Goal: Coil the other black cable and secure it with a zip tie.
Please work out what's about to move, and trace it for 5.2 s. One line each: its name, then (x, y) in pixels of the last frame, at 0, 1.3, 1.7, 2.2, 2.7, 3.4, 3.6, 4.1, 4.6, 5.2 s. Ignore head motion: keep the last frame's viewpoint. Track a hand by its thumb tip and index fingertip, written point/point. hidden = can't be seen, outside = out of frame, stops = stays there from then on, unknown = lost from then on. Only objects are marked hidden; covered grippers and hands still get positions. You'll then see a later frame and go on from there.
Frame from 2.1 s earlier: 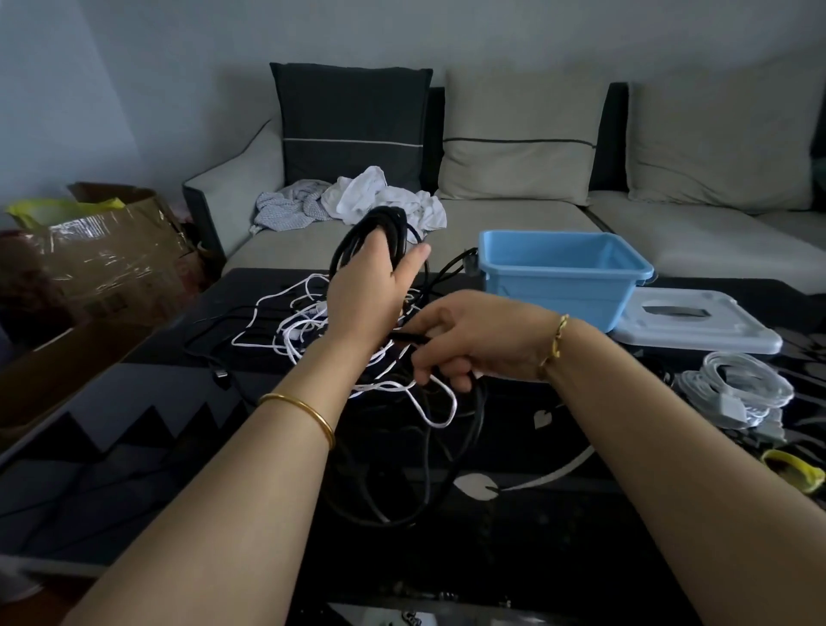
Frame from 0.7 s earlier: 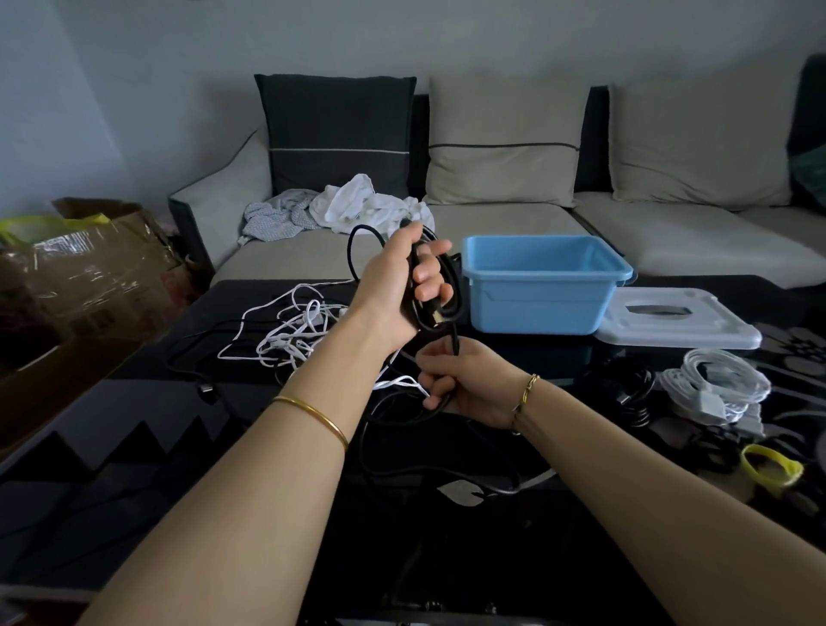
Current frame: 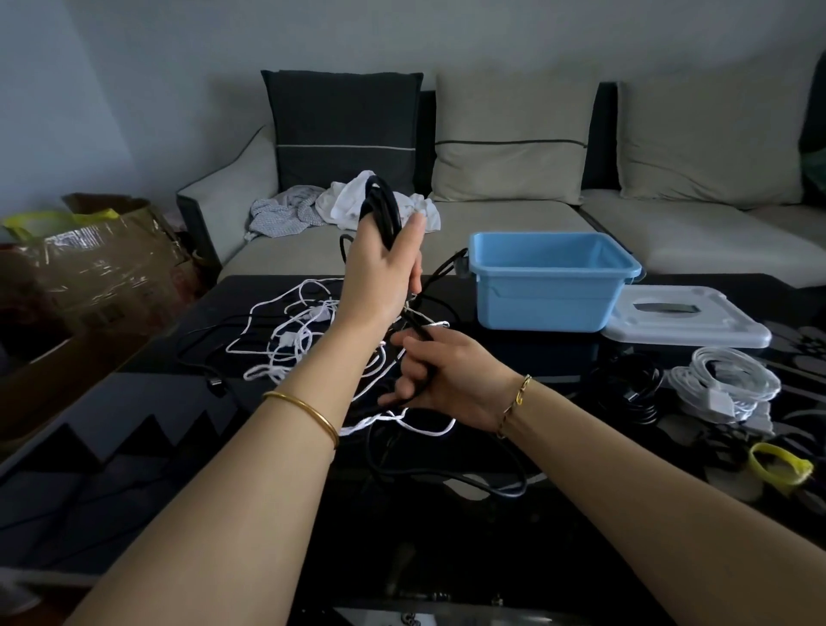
thick black HDMI cable: (385, 226) (400, 311) (415, 330) (407, 267) (375, 258) (389, 262) (376, 255) (360, 207) (349, 213) (345, 225)
left hand: (415, 211)/(415, 221) (431, 276)/(417, 317) (434, 293)/(446, 323) (381, 218)/(409, 229) (328, 187)/(366, 197) (347, 198)/(391, 209) (359, 184)/(387, 199) (387, 184)/(392, 196) (386, 206)/(385, 219) (398, 227)/(376, 245)
right hand: (395, 343)/(390, 341) (447, 296)/(443, 287) (456, 271)/(475, 289) (429, 360)/(428, 355) (412, 361)/(419, 357) (423, 345)/(421, 347) (403, 351)/(406, 347) (392, 348)/(383, 340) (398, 343)/(389, 350) (417, 322)/(437, 319)

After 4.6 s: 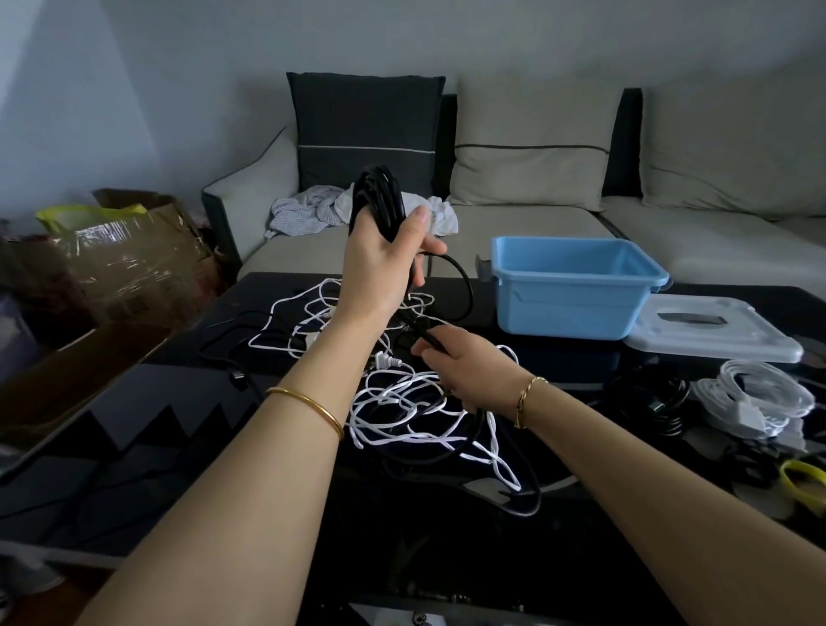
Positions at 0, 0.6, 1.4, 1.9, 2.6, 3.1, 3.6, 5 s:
thick black HDMI cable: (381, 213) (377, 225) (409, 331) (430, 302) (413, 256) (391, 261) (384, 221) (453, 319)
left hand: (419, 207)/(417, 220) (428, 228)/(405, 246) (454, 306)/(451, 334) (423, 226)/(458, 260) (392, 200)/(423, 206) (382, 200)/(391, 225) (433, 224)/(409, 236) (463, 280)/(457, 290)
right hand: (424, 344)/(413, 350) (447, 323)/(468, 320) (448, 269)/(474, 260) (471, 310)/(475, 317) (427, 365)/(428, 360) (409, 382)/(411, 369) (455, 328)/(440, 315) (496, 287)/(502, 294)

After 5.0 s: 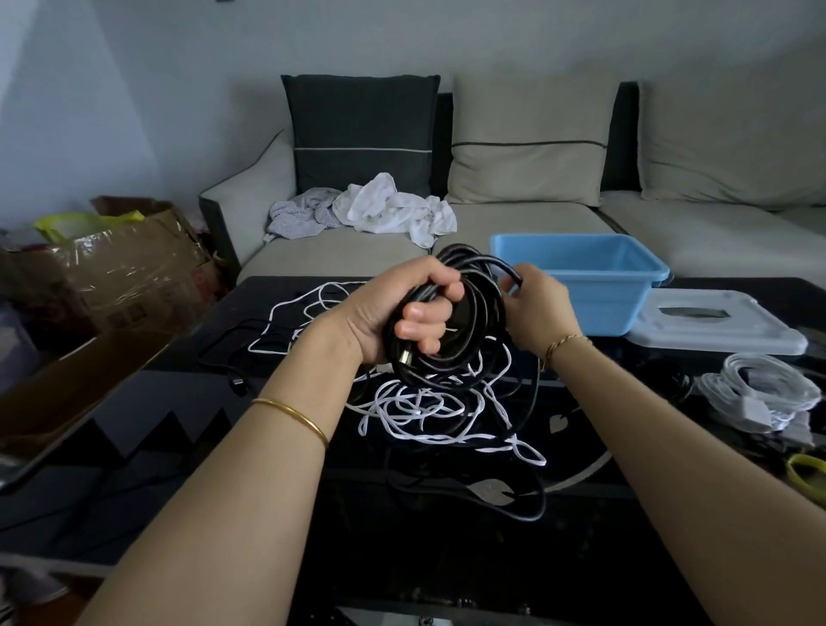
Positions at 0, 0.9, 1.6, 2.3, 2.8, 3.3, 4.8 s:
thick black HDMI cable: (452, 320) (369, 250) (378, 244) (392, 255) (424, 353) (480, 370) (490, 347)
left hand: (460, 280)/(455, 291) (359, 194)/(368, 217) (384, 202)/(386, 219) (425, 269)/(409, 284) (470, 314)/(455, 332) (510, 308)/(493, 336) (485, 314)/(480, 314)
right hand: (494, 286)/(501, 293) (395, 358)/(391, 354) (417, 338)/(428, 363) (443, 320)/(427, 315) (455, 305)/(461, 298) (493, 279)/(506, 286) (487, 320)/(496, 325)

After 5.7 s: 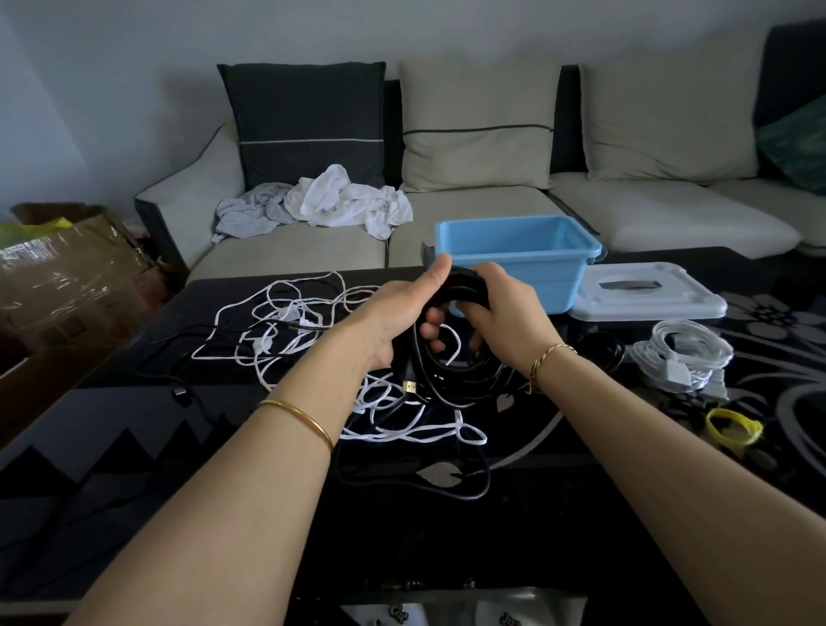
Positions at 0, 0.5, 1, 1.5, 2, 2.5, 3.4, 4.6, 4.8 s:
thick black HDMI cable: (458, 338) (534, 348) (580, 354) (582, 353) (562, 339) (483, 337) (461, 326) (479, 348) (482, 346)
yellow cable tie strap: (733, 427) (733, 427) (733, 427) (712, 411) (667, 277) (503, 294) (465, 288) (499, 316) (498, 315)
left hand: (453, 252)/(443, 305) (526, 261)/(532, 297) (573, 275)/(569, 293) (572, 273)/(567, 290) (559, 252)/(547, 290) (497, 252)/(477, 292) (466, 238)/(457, 275) (482, 269)/(479, 291) (496, 253)/(489, 270)
right hand: (462, 297)/(465, 288) (536, 310)/(540, 295) (724, 376)/(733, 392) (734, 412)/(726, 411) (672, 280)/(670, 276) (517, 291)/(510, 292) (466, 281)/(490, 281) (496, 305)/(509, 302) (496, 297)/(506, 287)

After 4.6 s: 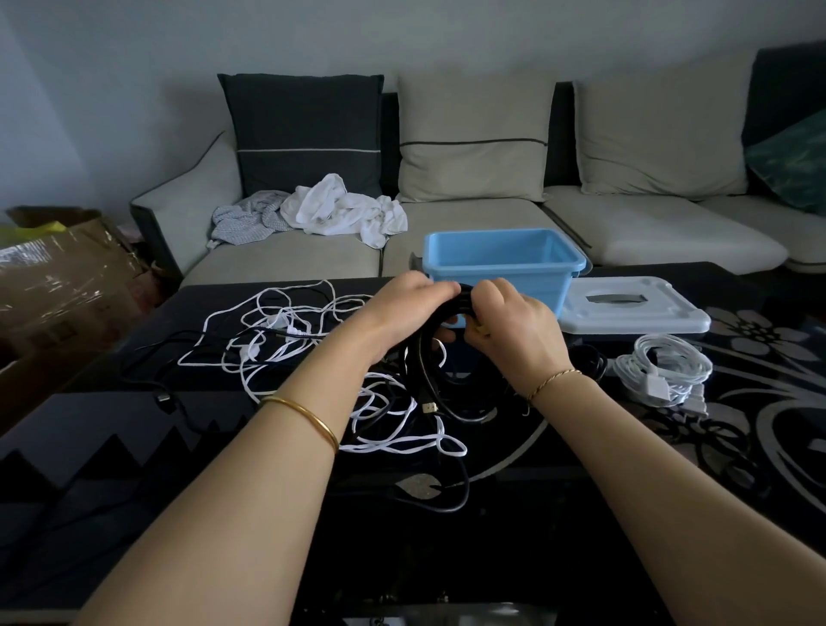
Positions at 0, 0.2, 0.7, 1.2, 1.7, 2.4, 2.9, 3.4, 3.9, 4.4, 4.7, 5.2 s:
thick black HDMI cable: (458, 359) (460, 357) (468, 354) (471, 350) (471, 358) (462, 349) (457, 342) (460, 343) (465, 344) (465, 345) (464, 349) (474, 352)
yellow cable tie strap: (478, 328) (476, 326) (473, 322) (469, 317) (478, 339) (452, 312) (462, 289) (461, 286) (467, 283) (472, 291) stops
left hand: (462, 281)/(460, 302) (475, 266)/(468, 282) (470, 262)/(466, 299) (455, 264)/(462, 273) (482, 276)/(481, 272) (441, 269)/(454, 274) (430, 262)/(439, 268) (428, 243)/(445, 275) (440, 243)/(453, 277) (442, 243)/(454, 278) (452, 257)/(460, 273) (467, 271)/(474, 279)
right hand: (476, 317)/(488, 314) (476, 308)/(484, 299) (483, 309)/(498, 303) (494, 266)/(497, 273) (481, 266)/(500, 298) (470, 309)/(462, 300) (472, 304)/(467, 292) (476, 296)/(452, 269) (480, 292)/(482, 293) (483, 292)/(464, 282) (490, 287)/(484, 287) (489, 268)/(489, 279)

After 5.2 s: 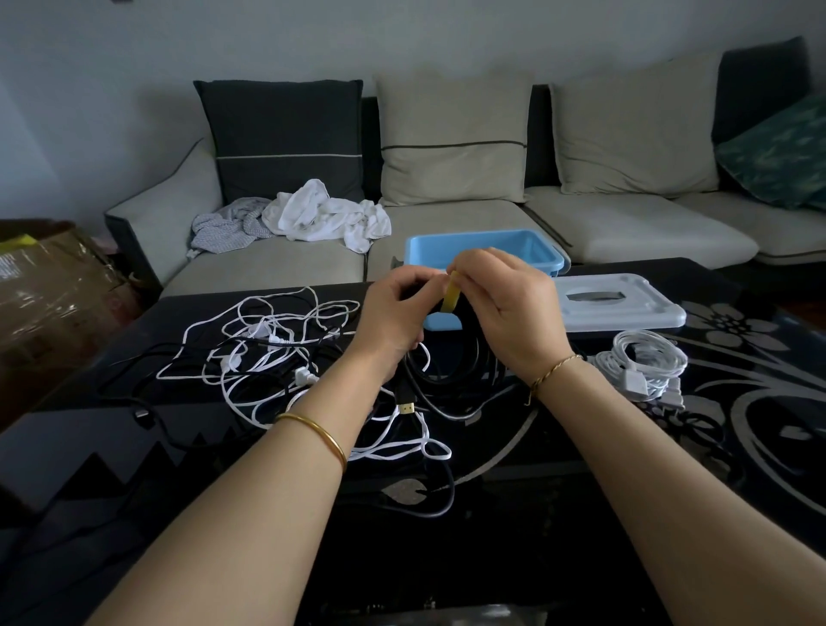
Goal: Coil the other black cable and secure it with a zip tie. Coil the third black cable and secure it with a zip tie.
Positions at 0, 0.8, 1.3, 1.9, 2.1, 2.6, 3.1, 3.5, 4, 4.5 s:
thick black HDMI cable: (454, 355) (474, 363) (469, 357) (461, 354) (457, 355) (466, 368) (610, 357) (633, 342) (622, 343) (622, 343)
yellow cable tie strap: (452, 293) (472, 289) (475, 291) (470, 306) (464, 303) (474, 317) (598, 303) (663, 326) (656, 328) (648, 331)
left hand: (445, 275)/(452, 283) (464, 280)/(461, 289) (467, 277)/(460, 288) (469, 286)/(455, 284) (461, 281)/(445, 283) (472, 294)/(457, 296) (586, 277)/(576, 289) (569, 316)/(570, 319) (470, 326)/(487, 320) (345, 384)/(355, 385)
right hand: (465, 271)/(466, 282) (478, 261)/(478, 265) (477, 264)/(486, 265) (464, 274)/(474, 272) (461, 267)/(469, 300) (473, 284)/(453, 329) (611, 333)/(617, 322) (664, 319)/(672, 342) (635, 284)/(647, 265) (380, 453)/(388, 402)

